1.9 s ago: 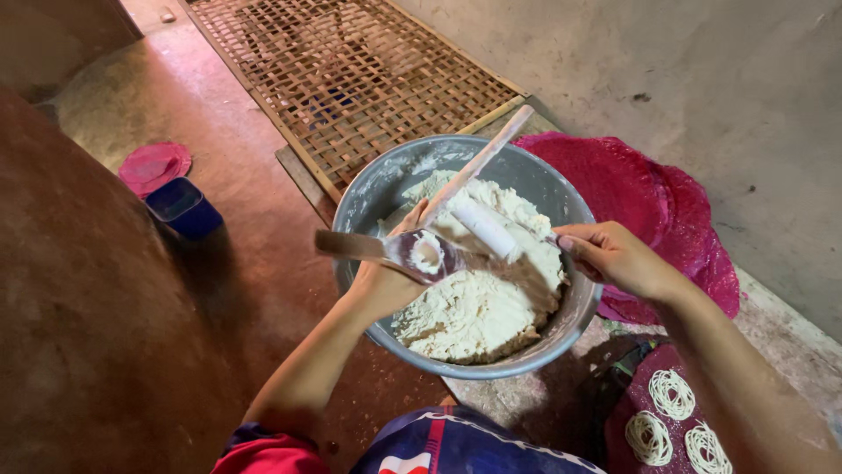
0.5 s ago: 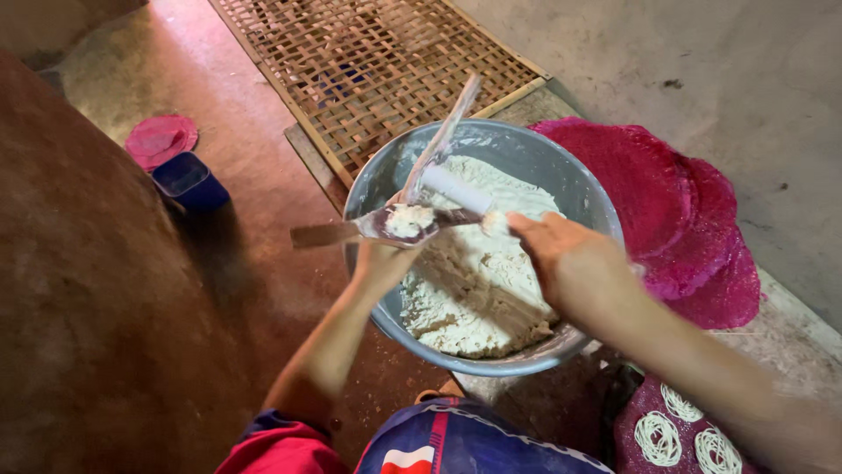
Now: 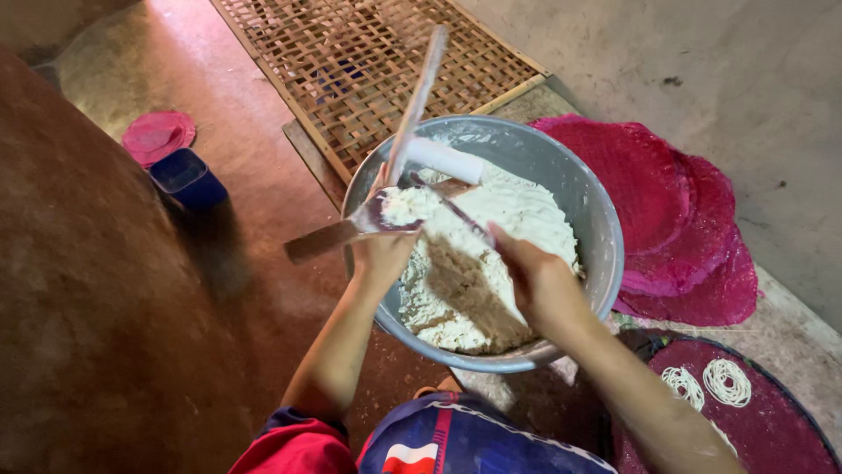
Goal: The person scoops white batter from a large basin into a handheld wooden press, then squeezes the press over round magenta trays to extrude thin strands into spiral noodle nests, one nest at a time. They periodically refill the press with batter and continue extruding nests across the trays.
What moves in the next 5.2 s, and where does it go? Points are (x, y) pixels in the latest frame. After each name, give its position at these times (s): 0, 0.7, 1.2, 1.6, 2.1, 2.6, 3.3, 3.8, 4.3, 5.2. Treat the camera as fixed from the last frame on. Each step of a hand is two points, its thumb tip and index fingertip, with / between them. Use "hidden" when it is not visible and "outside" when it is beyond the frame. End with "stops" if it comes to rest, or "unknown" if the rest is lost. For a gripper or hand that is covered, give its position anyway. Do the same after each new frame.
wooden noodle press: (399, 201) (409, 209) (412, 238) (419, 236) (541, 261) (576, 405) outside outside outside outside
long narrow batter knife: (474, 226) (499, 262) (502, 259) (472, 257) (448, 275) (426, 291) stops
dark round basket tray with magenta liner: (717, 421) (717, 421) (717, 421) (717, 421) (717, 421) (717, 421) (698, 449) (656, 414) (718, 438) (718, 438)
left hand: (416, 219)/(396, 184) (416, 219)/(402, 180) (434, 269)/(433, 216) (428, 250)/(427, 211) (480, 324)/(504, 302) (566, 417)/(584, 381) (582, 415)/(568, 348) (596, 311)/(613, 287) (725, 379)/(774, 408) (704, 360)/(720, 384)
right hand: (514, 267)/(492, 226) (507, 272)/(493, 254) (534, 284)/(522, 268) (501, 281)/(494, 261) (624, 254)/(581, 191) (624, 463)/(646, 455) outside outside outside outside

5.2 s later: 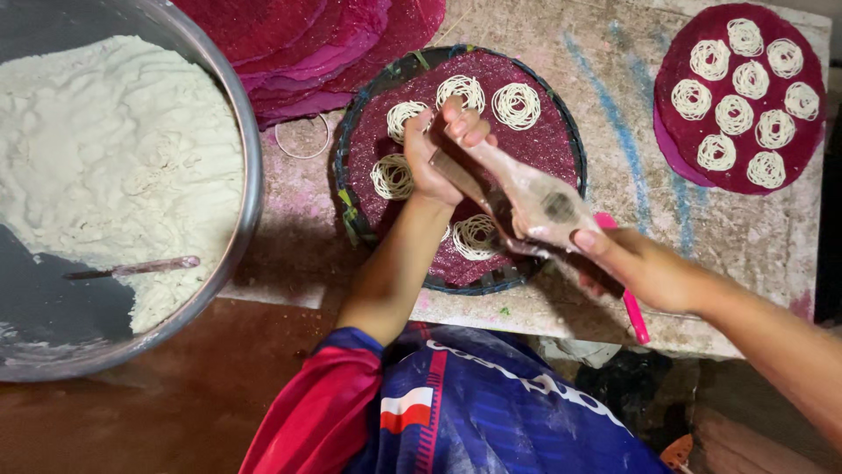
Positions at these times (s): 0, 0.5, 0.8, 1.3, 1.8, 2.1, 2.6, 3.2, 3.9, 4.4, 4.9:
wooden noodle press: (533, 208) (538, 199) (556, 189) (534, 160) (528, 153) (547, 139) (552, 126) (569, 127) (574, 127) (576, 113) (575, 196)
left hand: (423, 106)/(445, 119) (459, 160)/(486, 177) (449, 173)/(456, 159) (424, 61)/(453, 87) (420, 56)/(449, 83) (439, 48)/(471, 68) (481, 147)/(483, 128) (466, 25)/(494, 59) (470, 32)/(496, 64) (513, 87)/(531, 107) (474, 93)/(514, 106)
right hand: (584, 234)/(581, 275) (585, 228)/(572, 256) (605, 226)/(570, 253) (582, 191)/(575, 226) (572, 181)/(574, 223) (591, 170)/(594, 201) (597, 166)/(586, 198) (610, 154)/(604, 189) (613, 148)/(613, 179) (619, 138)/(617, 171) (623, 212)/(616, 261)

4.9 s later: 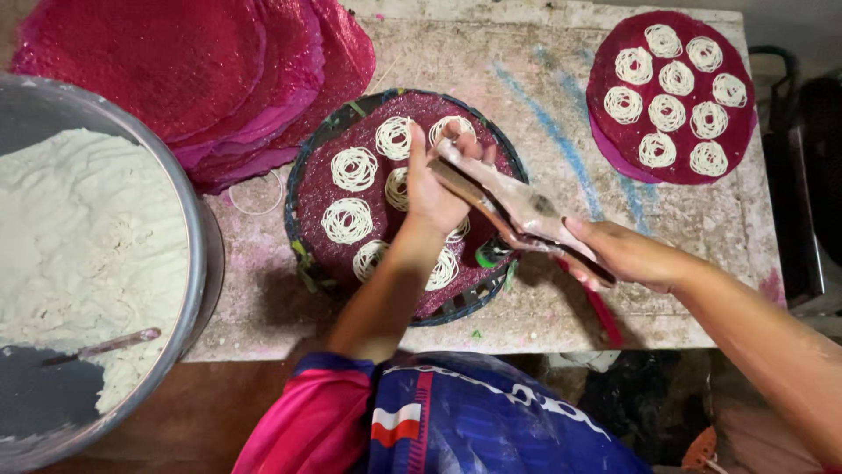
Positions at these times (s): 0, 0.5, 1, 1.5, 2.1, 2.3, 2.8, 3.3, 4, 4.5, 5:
wooden noodle press: (524, 211) (522, 204) (530, 187) (538, 163) (637, 233) (651, 247) (660, 244) (645, 230) (341, 405) (105, 365) outside
round magenta mesh sheet: (145, 55) (145, 55) (145, 55) (145, 55) (145, 55) (142, 55) (220, 69) (407, 180) (410, 194) stops
left hand: (414, 128)/(452, 135) (416, 132)/(437, 157) (431, 121)/(446, 142) (473, 164)/(487, 172) (248, 104)/(237, 72) (225, 85)/(212, 61) (295, 49)/(293, 46) (435, 257)/(448, 234) (345, 386)/(355, 370) (84, 386)/(99, 363) (48, 327)/(38, 321)
right hand: (572, 220)/(577, 267) (563, 219)/(567, 228) (569, 205)/(579, 220) (577, 191)/(580, 211) (642, 284)/(606, 266) (655, 296)/(615, 281) (663, 298)/(618, 285) (648, 283)/(604, 267) (381, 424)/(366, 347) (237, 318)/(212, 300) (164, 294)/(154, 280)

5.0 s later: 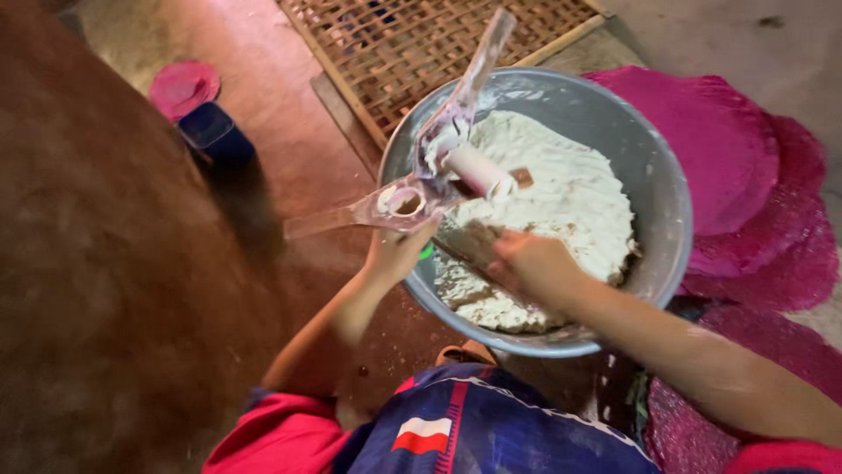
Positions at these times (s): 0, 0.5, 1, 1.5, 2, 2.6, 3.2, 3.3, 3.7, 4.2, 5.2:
wooden noodle press: (428, 178) (423, 187) (426, 177) (496, 230) (474, 226) (457, 177) (476, 204) (496, 226) (451, 217) (417, 177) (693, 446)
long narrow batter knife: (474, 267) (481, 236) (525, 305) (584, 230) (552, 242) (521, 256) (571, 245) (555, 240) (570, 243) (577, 231) (496, 263)
left hand: (440, 221)/(439, 212) (441, 216)/(426, 185) (444, 207)/(434, 179) (506, 257)/(507, 202) (488, 245)/(492, 198) (474, 189)/(466, 156) (478, 219)/(469, 164) (495, 241)/(486, 180) (475, 246)/(475, 198) (440, 200)/(434, 175) (637, 450)/(662, 415)
right hand: (499, 269)/(501, 254) (519, 247)/(506, 231) (558, 325)/(522, 299) (609, 252)/(596, 233) (612, 271)/(597, 252) (541, 279)/(529, 235) (590, 256)/(575, 243) (571, 253)/(565, 245) (616, 276)/(598, 250) (602, 264)/(586, 236) outside

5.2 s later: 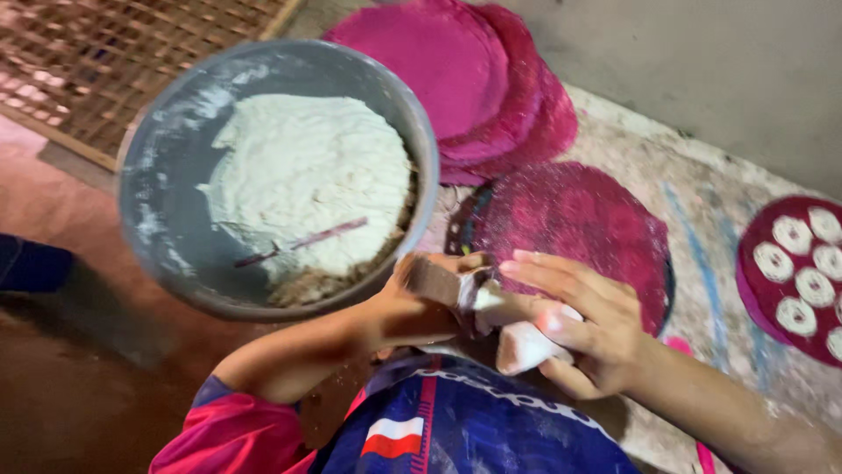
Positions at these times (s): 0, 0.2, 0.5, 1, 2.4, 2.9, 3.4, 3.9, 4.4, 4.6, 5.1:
wooden noodle press: (487, 305) (523, 293) (609, 274) (617, 312) (597, 270) (610, 250) (572, 232) (560, 205) (559, 198) (560, 208) (570, 213)
left hand: (477, 330)/(485, 292) (512, 332)/(529, 308) (542, 299)/(582, 230) (522, 236)/(561, 210) (516, 194)/(558, 214) (503, 260)/(506, 218) (469, 142)/(503, 153) (467, 132)/(486, 143) (471, 126)/(499, 132) (490, 182)/(517, 192) (480, 160)/(511, 146)
right hand: (535, 343)/(548, 305) (565, 336)/(592, 262) (717, 331)/(618, 304) (694, 363)/(646, 369) (655, 309)/(627, 337) (667, 300)/(625, 317) (627, 257)/(605, 305) (601, 237)/(603, 271) (603, 230)/(599, 254) (606, 234)/(591, 252) (624, 236)/(596, 275)

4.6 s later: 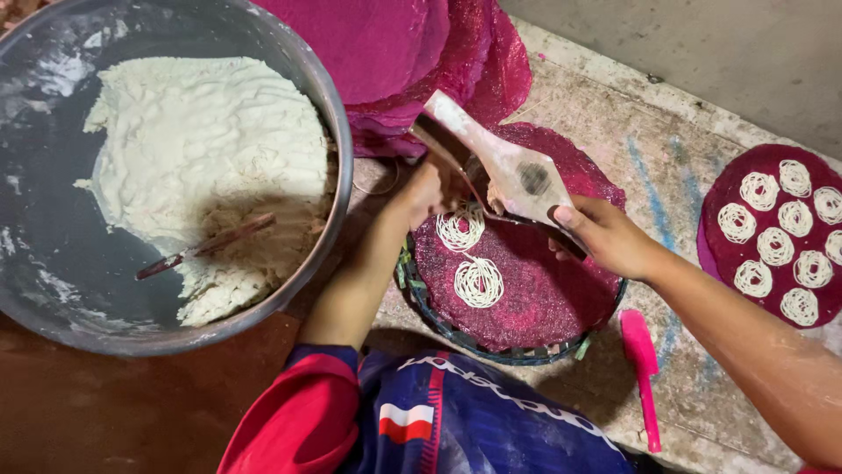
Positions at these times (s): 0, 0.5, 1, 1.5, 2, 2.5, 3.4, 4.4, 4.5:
wooden noodle press: (513, 178) (522, 184) (507, 148) (511, 143) (519, 123) (546, 152) (550, 120) (601, 130) (590, 160)
left hand: (439, 147)/(471, 156) (415, 131)/(454, 109) (402, 61)/(432, 77) (409, 59)/(434, 73) (460, 96)/(486, 112) (455, 95)/(486, 81) (466, 18)/(491, 50) (528, 104)/(532, 94) (523, 85)/(546, 84)
right hand: (560, 208)/(547, 224) (577, 212)/(550, 250) (554, 167)/(555, 205) (555, 159)/(558, 205) (565, 145)/(561, 178) (598, 175)/(578, 216) (591, 145)/(587, 178) (639, 164)/(623, 195) (639, 186)/(622, 226)

